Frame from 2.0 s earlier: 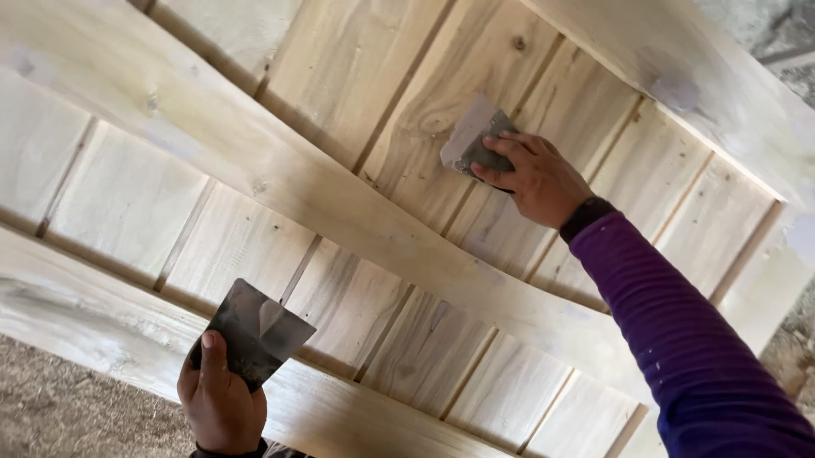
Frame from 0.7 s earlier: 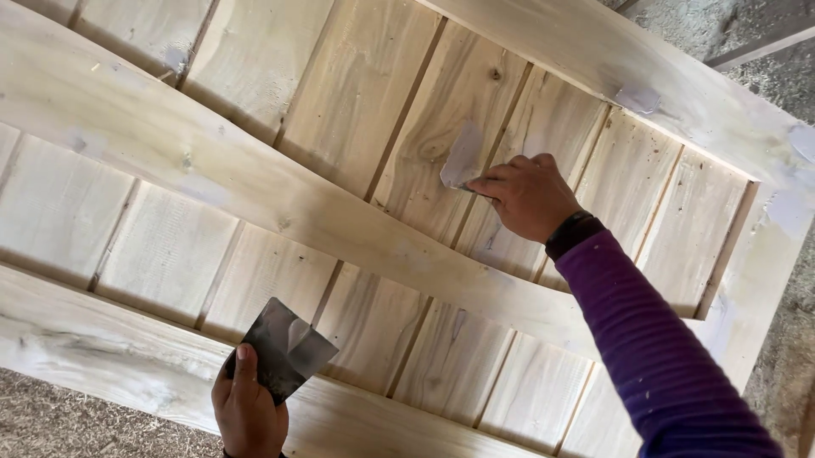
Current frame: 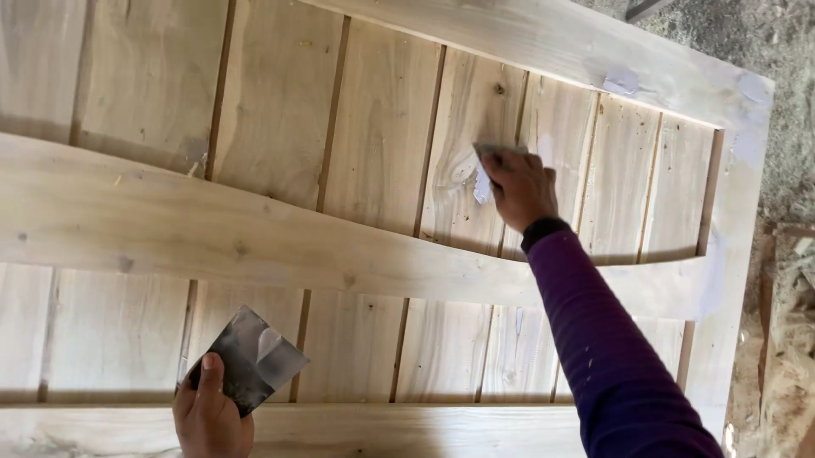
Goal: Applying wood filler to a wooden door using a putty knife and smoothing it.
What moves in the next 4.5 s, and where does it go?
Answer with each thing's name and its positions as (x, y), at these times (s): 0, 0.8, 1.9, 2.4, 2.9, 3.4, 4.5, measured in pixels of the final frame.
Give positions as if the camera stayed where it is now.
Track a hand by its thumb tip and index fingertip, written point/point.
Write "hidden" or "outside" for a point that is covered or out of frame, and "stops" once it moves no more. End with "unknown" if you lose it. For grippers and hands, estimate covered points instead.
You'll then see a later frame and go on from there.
wide metal scraper with filler: (250, 361) (243, 318) (258, 315) (279, 307) (338, 275) (334, 284) (319, 273)
small metal putty scraper: (492, 160) (515, 177) (502, 149) (516, 193) (521, 181) (531, 187) (505, 98)
left hand: (205, 354)/(227, 352) (204, 300)/(226, 305) (219, 301)/(241, 302) (242, 291)/(263, 290) (298, 259)/(322, 262) (297, 265)/(321, 269) (279, 258)/(309, 257)
right hand: (496, 182)/(485, 156) (509, 176)/(503, 163) (504, 173)/(492, 154) (521, 209)/(505, 190) (527, 200)/(514, 176) (533, 202)/(524, 182) (507, 125)/(490, 102)

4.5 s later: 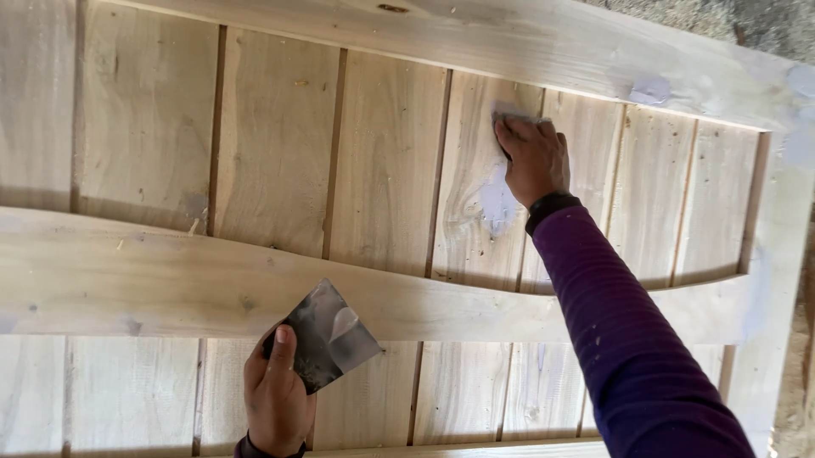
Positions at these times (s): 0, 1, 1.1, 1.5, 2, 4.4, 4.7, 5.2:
wide metal scraper with filler: (321, 337) (298, 242) (291, 223) (190, 214) (198, 211) outside outside outside
small metal putty scraper: (512, 121) (338, 230) (333, 236) outside (378, 24) (489, 400) outside outside
left hand: (277, 328)/(310, 317) (271, 224)/(299, 224) (248, 204)/(279, 206) (144, 209)/(179, 219) (160, 212)/(192, 226) outside outside outside
right hand: (515, 150)/(496, 125) (355, 253)/(311, 248) (356, 253)/(312, 254) (406, 19)/(386, 3) (386, 60)/(366, 19) (497, 428)/(492, 420) outside outside

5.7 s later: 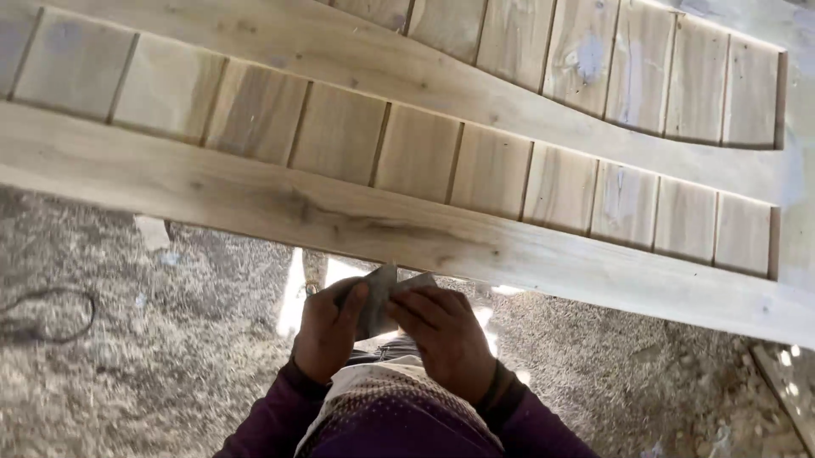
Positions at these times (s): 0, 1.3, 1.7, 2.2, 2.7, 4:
wide metal scraper with filler: (368, 303) (202, 187) (215, 168) (172, 103) (137, 117) (148, 146)
small metal putty scraper: (413, 291) (538, 248) (460, 226) (377, 229) (380, 225) (403, 254)
left hand: (359, 287)/(367, 284) (171, 162)/(185, 168) (189, 136)/(204, 147) (145, 67)/(169, 86) (109, 83)/(129, 96) (133, 109)/(153, 118)
right hand: (416, 332)/(391, 306) (543, 247)/(541, 236) (457, 231)/(457, 222) (378, 246)/(380, 222) (381, 244)/(379, 215) (414, 263)/(407, 241)

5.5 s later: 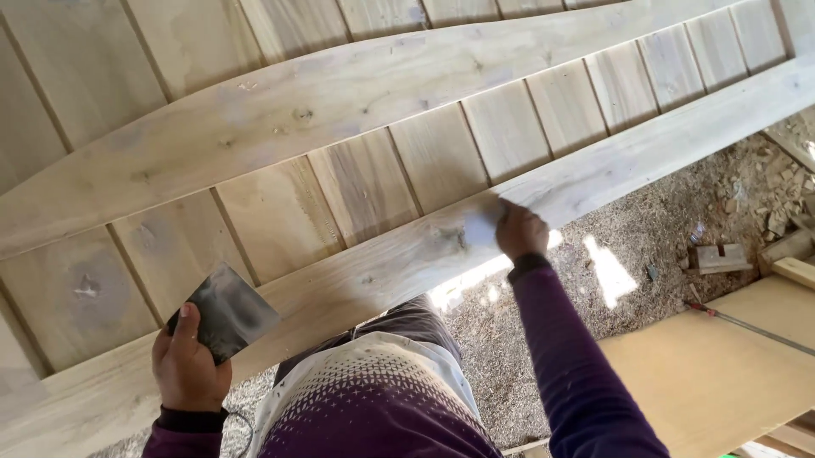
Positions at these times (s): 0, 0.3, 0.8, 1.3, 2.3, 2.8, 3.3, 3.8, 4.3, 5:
wide metal scraper with filler: (223, 316) (229, 309) (220, 314) (210, 328) (227, 402) outside outside outside outside outside
small metal putty scraper: (502, 210) (441, 240) (497, 218) (521, 209) (394, 299) (409, 248) (295, 307) outside outside (30, 452)
left hand: (183, 305)/(203, 296) (187, 300)/(209, 297) (180, 308)/(199, 299) (166, 320)/(189, 310) (184, 418)/(207, 404) outside/(201, 452) outside outside outside outside/(18, 448)
right hand: (502, 210)/(499, 204) (440, 246)/(435, 240) (500, 222)/(485, 207) (533, 209)/(526, 196) (396, 327)/(373, 300) (413, 259)/(411, 240) (300, 318)/(295, 296) outside outside outside

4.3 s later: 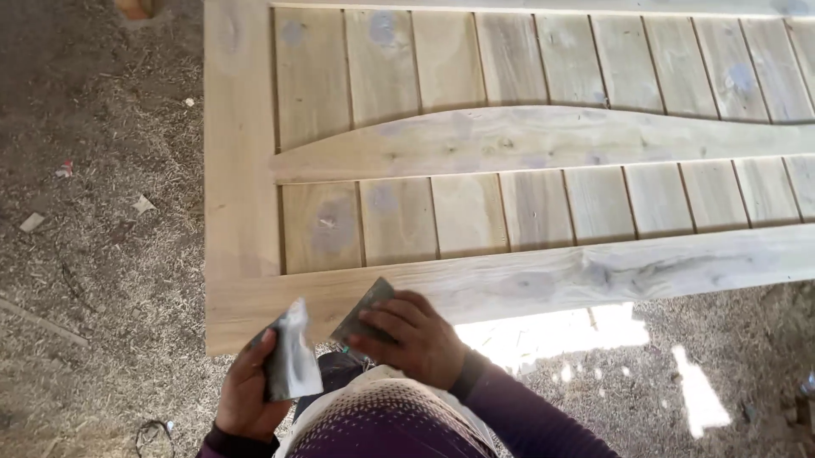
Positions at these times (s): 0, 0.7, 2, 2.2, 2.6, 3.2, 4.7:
wide metal scraper with filler: (290, 356) (332, 314) (386, 327) (401, 325) (401, 336) (402, 348) (402, 350)
small metal putty scraper: (367, 316) (382, 280) (486, 193) (503, 234) (503, 183) (515, 233) (520, 220)
left hand: (269, 334)/(295, 321) (321, 292)/(331, 292) (365, 332)/(375, 326) (379, 325)/(390, 319) (380, 338)/(396, 333) (378, 348)/(388, 338) (377, 352)/(386, 342)
right hand: (375, 355)/(349, 345) (397, 303)/(368, 290) (503, 202)/(484, 196) (515, 241)/(497, 235) (512, 193)/(497, 192) (532, 241)/(506, 246) (544, 229)/(513, 233)

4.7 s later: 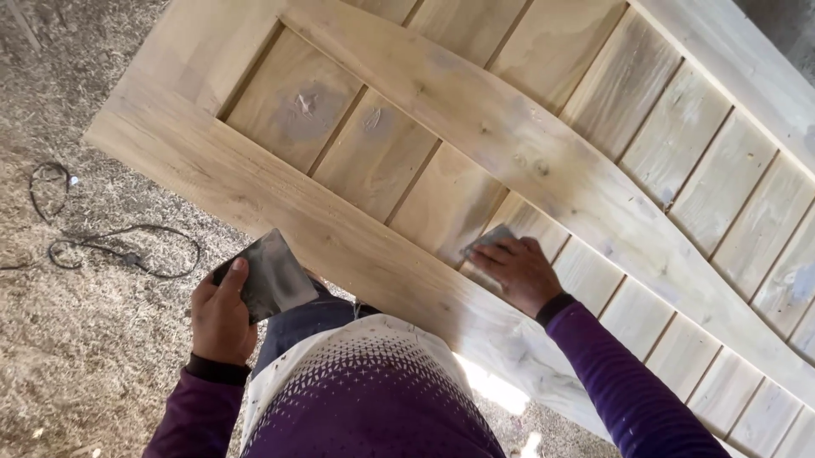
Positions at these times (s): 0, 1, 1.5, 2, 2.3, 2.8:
wide metal scraper with filler: (266, 277) (261, 282) (227, 295) (95, 252) outside outside
small metal putty scraper: (489, 244) (439, 255) (287, 271) (151, 296) (257, 183) (254, 223)
left hand: (236, 261)/(257, 259) (231, 266)/(255, 258) (207, 273)/(232, 261) (52, 231)/(88, 219) outside outside
right hand: (503, 270)/(472, 251) (447, 263)/(430, 250) (304, 312)/(276, 299) (179, 293)/(151, 280) (269, 199)/(251, 180) (264, 236)/(248, 215)

